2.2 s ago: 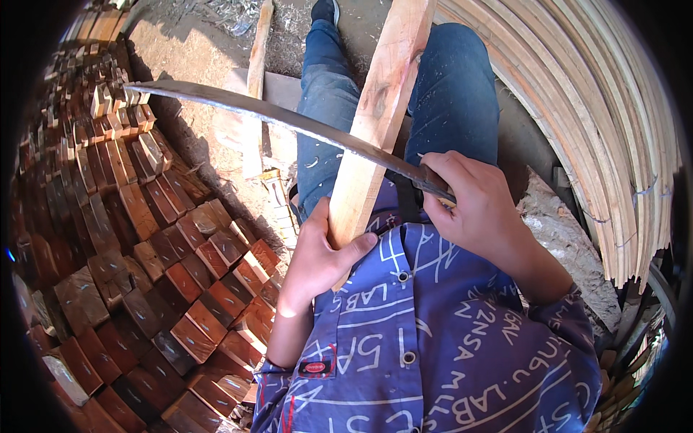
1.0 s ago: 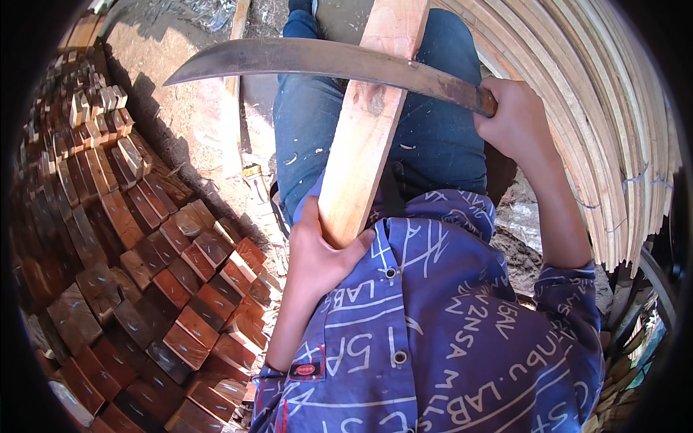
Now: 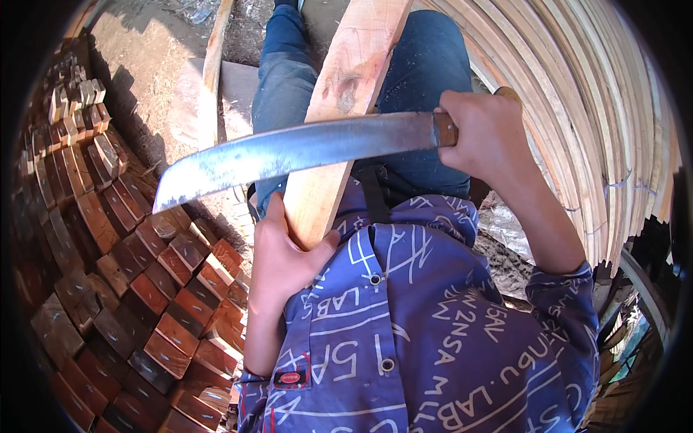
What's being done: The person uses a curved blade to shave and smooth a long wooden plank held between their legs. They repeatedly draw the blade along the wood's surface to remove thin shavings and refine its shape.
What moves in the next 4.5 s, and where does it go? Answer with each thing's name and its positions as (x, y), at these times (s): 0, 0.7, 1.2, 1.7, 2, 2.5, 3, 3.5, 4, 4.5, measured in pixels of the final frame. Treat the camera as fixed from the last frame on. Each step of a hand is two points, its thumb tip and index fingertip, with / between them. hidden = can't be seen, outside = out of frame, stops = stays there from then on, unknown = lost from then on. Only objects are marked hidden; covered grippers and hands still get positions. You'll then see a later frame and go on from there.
long steel machete with wooden handle: (325, 143) (294, 82) outside (319, 66) (328, 54) (301, 61) (291, 48) (277, 67) (218, 27) outside
long pale wooden plank with a knot: (346, 92) (315, 108) (328, 91) (333, 87) (332, 77) (330, 21) outside outside outside outside
left hand: (334, 230)/(303, 208) (310, 232)/(286, 195) (310, 240)/(296, 195) (322, 213)/(295, 186) (311, 210)/(292, 182) (285, 232)/(249, 209) (273, 246)/(225, 227) (277, 229)/(235, 209) (218, 242)/(184, 215) (217, 222)/(174, 214)
right hand: (451, 129)/(461, 117) (430, 78)/(442, 71) (428, 72)/(438, 71) (437, 71)/(440, 63) (441, 68)/(445, 62) (419, 84)/(422, 77) (416, 82)/(420, 73) (401, 84)/(410, 77) (371, 48)/(381, 38) (406, 50)/(421, 53)

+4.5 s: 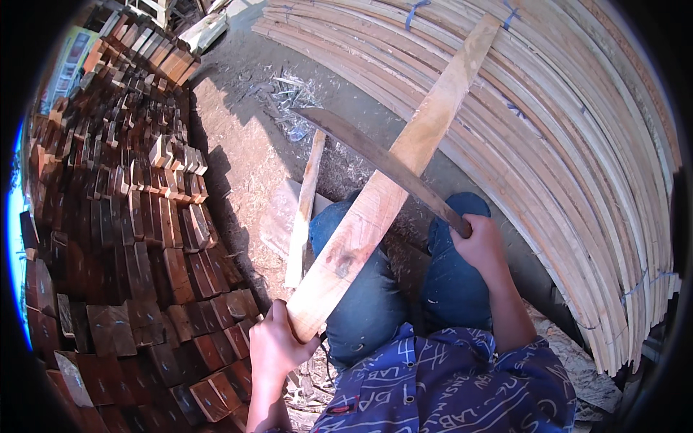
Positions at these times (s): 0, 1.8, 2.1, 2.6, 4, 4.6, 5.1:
long steel machete with wooden handle: (390, 166) (341, 219) (345, 223) (347, 250) (440, 129) (444, 131) (445, 148)
long pale wooden plank with a knot: (390, 186) (411, 189) (409, 188) (412, 188) (431, 172) (409, 179) (413, 190)
left hand: (314, 333)/(286, 320) (335, 358)/(326, 326) (334, 353)/(323, 324) (343, 352)/(320, 327) (351, 327)/(326, 309) (360, 318)/(328, 307) (356, 321)/(319, 309)
right hand: (453, 231)/(463, 233) (418, 279)/(446, 273) (419, 274)/(450, 266) (416, 275)/(451, 262) (435, 233)/(447, 246) (425, 196)/(442, 216) (438, 214)/(453, 226)

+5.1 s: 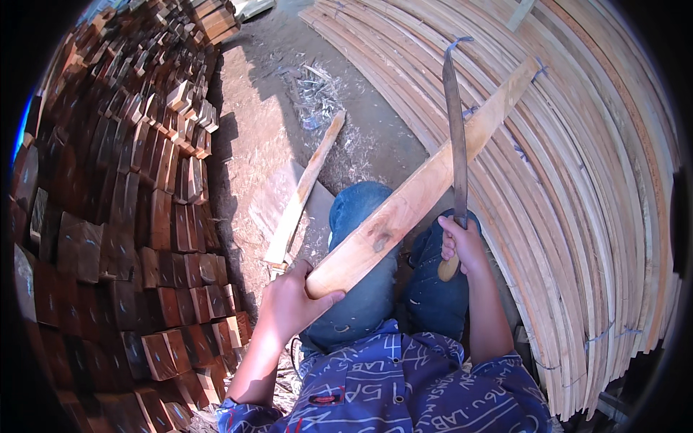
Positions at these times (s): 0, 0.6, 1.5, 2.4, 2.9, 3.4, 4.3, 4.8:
long steel machete with wooden handle: (459, 160) (411, 180) (451, 159) (348, 188) (377, 162) (332, 178) (457, 147) (400, 161)
long pale wooden plank with a knot: (426, 186) (423, 186) (421, 183) (418, 179) (414, 167) (406, 174) (415, 173) (423, 177)
left hand: (344, 297)/(307, 279) (322, 314)/(313, 294) (336, 314)/(317, 292) (305, 302)/(297, 290) (302, 294)/(297, 274) (305, 295)/(303, 277) (315, 306)/(309, 284) (333, 315)/(308, 286)
right hand: (439, 217)/(449, 231) (411, 271)/(425, 279) (458, 235)/(468, 242) (413, 261)/(425, 263) (441, 231)/(448, 230) (404, 248)/(413, 243) (445, 226)/(451, 236) (424, 252)/(433, 253)

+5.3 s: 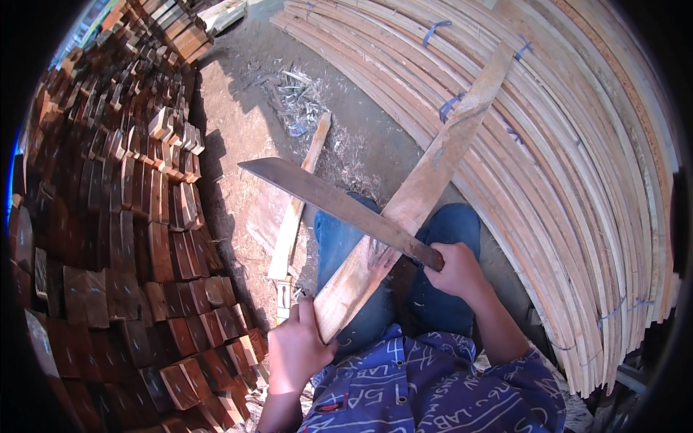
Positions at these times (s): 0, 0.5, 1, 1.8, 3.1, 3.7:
long steel machete with wooden handle: (349, 210) (473, 137) (339, 224) (329, 245) (354, 246) (481, 168)
long pale wooden plank with a knot: (420, 191) (416, 191) (413, 190) (401, 188) (413, 195) (412, 190)
left hand: (333, 342)/(308, 304) (324, 340)/(301, 307) (323, 341)/(300, 311) (296, 350)/(275, 320) (332, 345)/(319, 308) (332, 344)/(316, 311)
right hand: (428, 267)/(434, 261) (480, 209)/(486, 215) (427, 259)/(433, 256) (407, 286)/(418, 281) (442, 265)/(447, 256) (486, 239)/(491, 247)

